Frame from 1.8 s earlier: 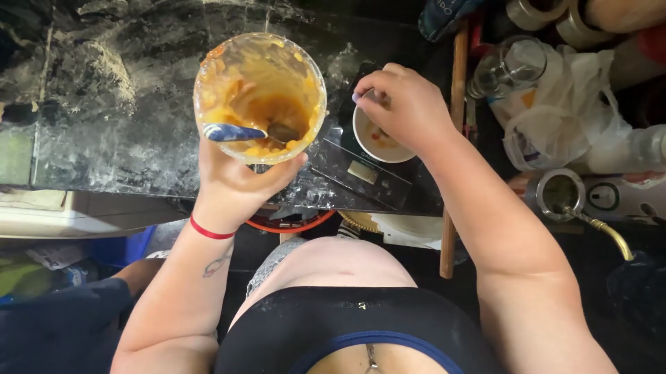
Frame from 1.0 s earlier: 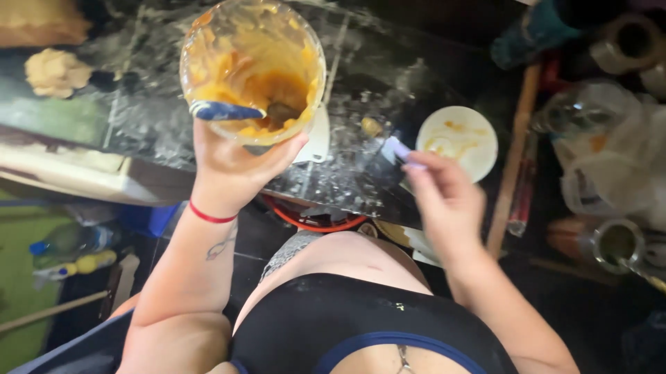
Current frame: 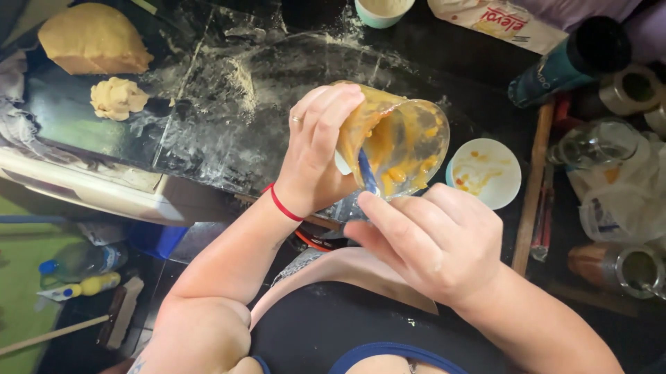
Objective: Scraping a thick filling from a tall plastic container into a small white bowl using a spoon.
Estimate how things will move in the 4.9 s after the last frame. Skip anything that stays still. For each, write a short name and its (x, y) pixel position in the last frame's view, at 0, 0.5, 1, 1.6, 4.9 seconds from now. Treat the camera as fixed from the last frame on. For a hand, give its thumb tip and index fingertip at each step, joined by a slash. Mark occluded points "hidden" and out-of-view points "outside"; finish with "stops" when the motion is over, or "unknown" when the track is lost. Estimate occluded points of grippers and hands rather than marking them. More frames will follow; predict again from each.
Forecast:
tall clear plastic container: (387, 137) (394, 143) (398, 142) (426, 129) hidden
long blue-handled spoon: (366, 168) (392, 153) (407, 155) (445, 129) (603, 138)
left hand: (382, 148)/(357, 100) (395, 166)/(367, 104) (398, 165)/(365, 103) (419, 135)/(391, 85) unknown
right hand: (360, 220)/(371, 197) (417, 173)/(417, 163) (448, 169)/(433, 163) (458, 168)/(469, 153) (621, 164)/(606, 151)

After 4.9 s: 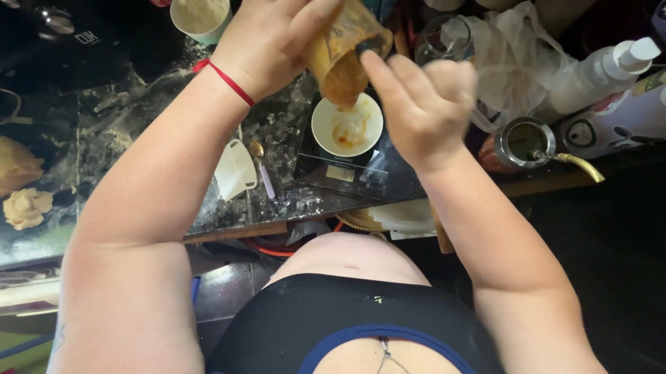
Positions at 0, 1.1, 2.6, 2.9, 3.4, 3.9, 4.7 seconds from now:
tall clear plastic container: hidden (341, 66) (343, 65) (338, 62) (358, 51) (351, 54) (343, 61)
long blue-handled spoon: (361, 48) (370, 82) (384, 105) (392, 127) (368, 78) (400, 141) (395, 132)
right hand: (392, 61)/(371, 57) (407, 99)/(388, 91) (415, 126)/(405, 114) (427, 148)/(424, 139) (397, 105)/(389, 92) (449, 171)/(437, 159) (444, 155)/(433, 144)

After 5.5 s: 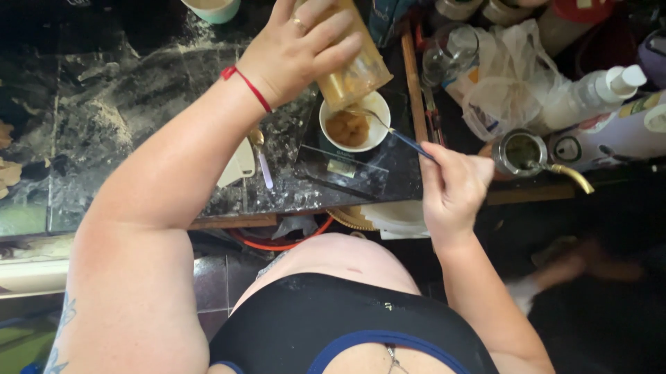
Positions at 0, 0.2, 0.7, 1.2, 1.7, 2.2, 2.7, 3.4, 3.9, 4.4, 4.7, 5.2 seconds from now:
tall clear plastic container: (348, 54) (346, 46) (354, 30) (364, 12) (391, 8) (377, 4) (359, 33) (370, 48) (358, 39) (351, 44) (344, 36) (257, 48)
long blue-handled spoon: (393, 132) (410, 102) (405, 78) (398, 46) (388, 2) (416, 77) (385, 136) (387, 73) (403, 122) (396, 118) (393, 125) (403, 122)
left hand: (337, 31)/(353, 34) (330, 46)/(335, 5) (351, 26)/outside (364, 6)/outside (384, 1)/outside outside (348, 11)/outside (371, 38)/(372, 19) (340, 21)/(356, 5) (344, 11)/(359, 19) (313, 35)/(337, 3) (290, 81)/(232, 35)
right hand: (433, 156)/(427, 145) (456, 140)/(453, 127) (394, 35)/(376, 18) (382, 14)/outside (411, 37)/(408, 17) (469, 126)/(463, 107) (423, 163)/(415, 154) (408, 89)/(400, 79) (447, 153)/(440, 142) (434, 145)/(428, 132) (432, 150)/(429, 137) (447, 139)/(441, 129)

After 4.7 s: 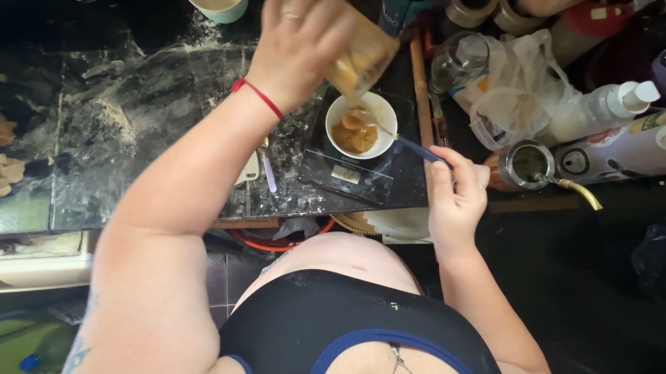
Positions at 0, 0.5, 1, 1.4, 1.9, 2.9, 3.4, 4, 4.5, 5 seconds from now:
tall clear plastic container: (352, 47) (263, 55) (260, 60) stops
long blue-handled spoon: (399, 138) (409, 135) (398, 129) (401, 127) (409, 133) (389, 134) (387, 139) (431, 139) (411, 106) (404, 113)
left hand: (320, 45)/(346, 15) (295, 89)/(238, 42) (382, 165)/(385, 116) (390, 161)/(390, 115) (372, 153)/(386, 108) (380, 153)/(385, 100) (375, 148)/(375, 112) (362, 79)/(366, 107) (409, 60)/(375, 83) (405, 69)/(374, 85)
right hand: (438, 165)/(434, 151) (453, 154)/(447, 144) (444, 147)/(438, 137) (449, 147)/(442, 137) (464, 149)/(453, 140) (432, 154)/(408, 148) (424, 164)/(414, 159) (485, 149)/(478, 135) (465, 97)/(459, 98) (445, 99)/(442, 103)

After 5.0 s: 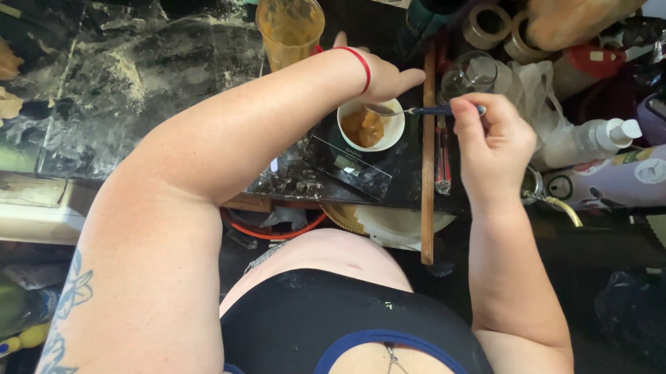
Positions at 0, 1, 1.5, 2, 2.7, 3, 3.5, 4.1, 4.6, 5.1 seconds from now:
tall clear plastic container: (290, 33) (290, 33) (294, 41) (316, 56) (350, 83) (353, 77) (348, 69) (342, 22) outside outside
long blue-handled spoon: (418, 110) (414, 128) (447, 109) (414, 88) (447, 67) (418, 93) (399, 110) (351, 81) outside outside
left hand: (425, 70)/(390, 84) (354, 19)/outside (310, 82)/(240, 12) (311, 111)/outside (323, 123)/outside (336, 120)/outside (360, 96)/outside (360, 36)/outside outside outside
right hand: (459, 101)/(455, 106) (459, 127)/(454, 126) (504, 134)/(505, 123) (483, 127)/(481, 110) (512, 130)/(517, 111) (489, 157)/(492, 135) (452, 169)/(448, 158) (399, 164)/(393, 135) (423, 6)/outside (365, 49)/(360, 11)

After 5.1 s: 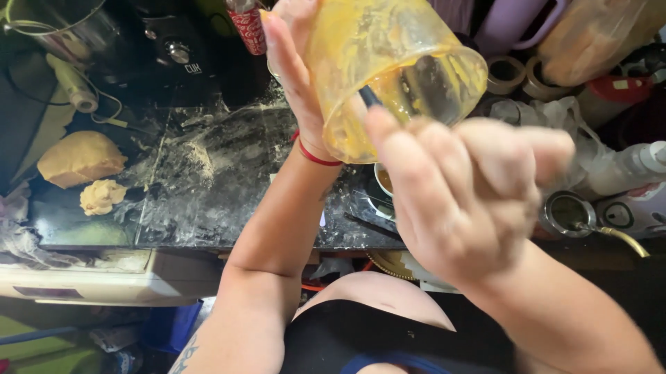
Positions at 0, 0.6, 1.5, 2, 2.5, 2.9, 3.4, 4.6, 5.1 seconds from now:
tall clear plastic container: (391, 71) (414, 53) (426, 41) (387, 62) (361, 76) (338, 107) (365, 105) (399, 101) (319, 86)
long blue-handled spoon: (367, 96) (422, 86) (461, 58) (482, 93) (438, 170) (447, 171) (514, 141) (457, 166) (436, 178)
left hand: (297, 54)/(312, 9) (391, 32)/(312, 0) (348, 4)/outside unknown
right hand: (389, 140)/(382, 115) (456, 125)/(431, 104) (500, 97)/(485, 81) (546, 124)/(539, 110) (471, 183)/(461, 177) (483, 186)/(475, 184) (582, 182)/(579, 167) (523, 200)/(504, 191) (469, 193)/(458, 188)

